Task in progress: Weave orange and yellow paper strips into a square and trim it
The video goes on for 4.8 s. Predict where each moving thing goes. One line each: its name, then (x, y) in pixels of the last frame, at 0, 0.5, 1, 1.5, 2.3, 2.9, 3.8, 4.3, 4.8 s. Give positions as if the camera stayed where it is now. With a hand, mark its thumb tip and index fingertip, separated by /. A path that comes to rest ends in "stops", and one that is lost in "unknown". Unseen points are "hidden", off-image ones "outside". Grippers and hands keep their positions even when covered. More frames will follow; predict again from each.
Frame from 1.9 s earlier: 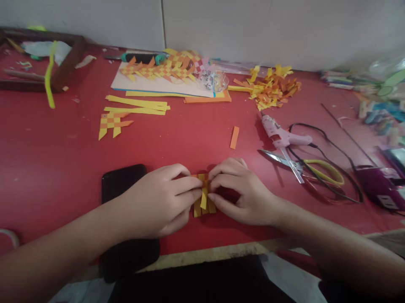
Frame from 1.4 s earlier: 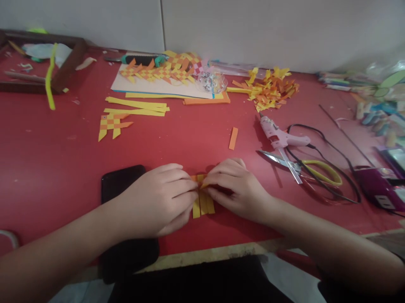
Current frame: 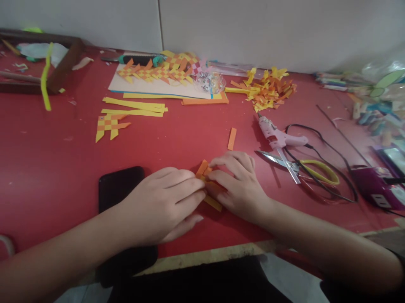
woven orange and yellow paper strips: (206, 185) (202, 191) (202, 190) (202, 190) (198, 194) (198, 195) (201, 196) stops
single orange paper strip: (232, 139) (232, 139) (227, 142) (228, 148) (213, 175) (208, 187) (216, 188) (213, 189) (213, 191)
left hand: (200, 211)/(203, 194) (202, 209)/(205, 193) (199, 208)/(200, 191) (199, 204)/(201, 193) (200, 185)/(201, 185) (201, 190)/(204, 193) (196, 190)/(200, 185) stops
right hand: (208, 179)/(210, 181) (233, 150)/(228, 149) (230, 152)/(226, 154) (231, 146)/(228, 138) (214, 181)/(216, 166) (204, 191)/(212, 187) (233, 159)/(215, 149) (227, 136)/(229, 109) (220, 133)/(211, 120)

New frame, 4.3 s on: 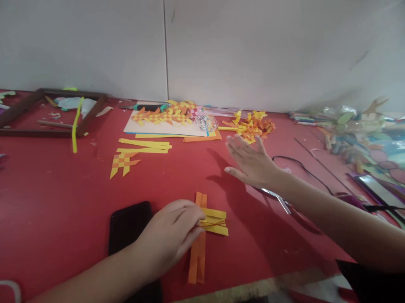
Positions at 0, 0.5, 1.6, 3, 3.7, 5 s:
woven orange and yellow paper strips: (204, 229) (205, 231) (205, 225) (206, 221) stops
single orange paper strip: (215, 224) (215, 225) (205, 212) (223, 214) (217, 224) (221, 231)
left hand: (199, 224)/(203, 222) (199, 225)/(203, 222) (200, 215)/(201, 206) (192, 215)/(200, 200) (203, 231)/(197, 224) (206, 232)/(207, 215)
right hand: (224, 170)/(223, 146) (217, 167)/(209, 155) (215, 211)/(214, 221) (228, 210)/(226, 217) (217, 220)/(204, 200) (217, 212)/(207, 209)

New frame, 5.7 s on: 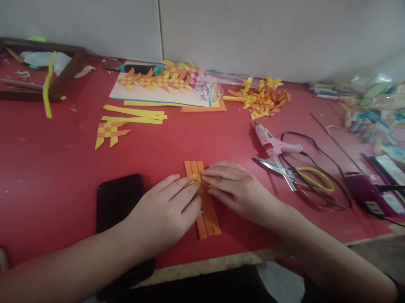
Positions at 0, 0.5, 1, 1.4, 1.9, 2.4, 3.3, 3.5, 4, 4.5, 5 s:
left hand: (193, 204)/(198, 199) (201, 206)/(204, 199) (200, 205)/(201, 199) (199, 205)/(201, 198) (198, 206)/(202, 199) (194, 203)/(200, 199) stops

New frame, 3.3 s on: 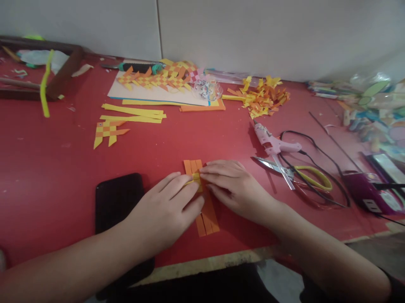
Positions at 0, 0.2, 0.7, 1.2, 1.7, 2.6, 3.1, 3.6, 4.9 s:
pink hot glue gun: (270, 141) (270, 141) (270, 141) (270, 141) (270, 141) (281, 137) (247, 180) (242, 175) (240, 169)
right hand: (211, 183)/(197, 178) (210, 182)/(197, 179) (210, 183)/(199, 179) (212, 183)/(200, 178) (210, 182)/(198, 177) (287, 145)/(279, 136) (251, 185)/(245, 184) (251, 181)/(252, 184) (250, 175)/(253, 181)

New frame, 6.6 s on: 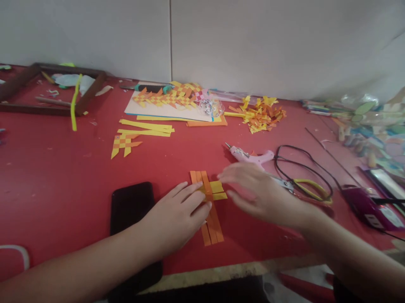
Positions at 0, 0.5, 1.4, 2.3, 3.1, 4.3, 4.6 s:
left hand: (203, 216)/(208, 207) (200, 214)/(208, 206) (201, 212)/(212, 200) (192, 213)/(204, 205) (198, 218)/(207, 202) (200, 223)/(213, 209) (202, 225)/(213, 211)
right hand: (233, 189)/(221, 182) (214, 192)/(211, 184) (214, 194)/(210, 183) (212, 195)/(211, 183) stops

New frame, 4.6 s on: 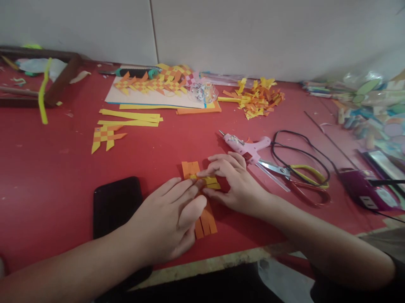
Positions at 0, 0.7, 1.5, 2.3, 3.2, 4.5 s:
woven orange and yellow paper strips: (201, 189) (201, 190) (201, 190) (205, 195) (208, 194) (196, 170)
single orange paper strip: (209, 205) (209, 205) (208, 205) (216, 201) (220, 203) hidden
left hand: (193, 219)/(205, 203) (192, 217)/(203, 206) (192, 216)/(200, 207) (175, 190)/(184, 177) (193, 180)/(190, 156) (193, 170)/(176, 143)
right hand: (205, 186)/(206, 175) (205, 187)/(206, 176) (205, 187)/(207, 176) (213, 183)/(212, 180) (206, 173)/(200, 166) (206, 175)/(208, 170)

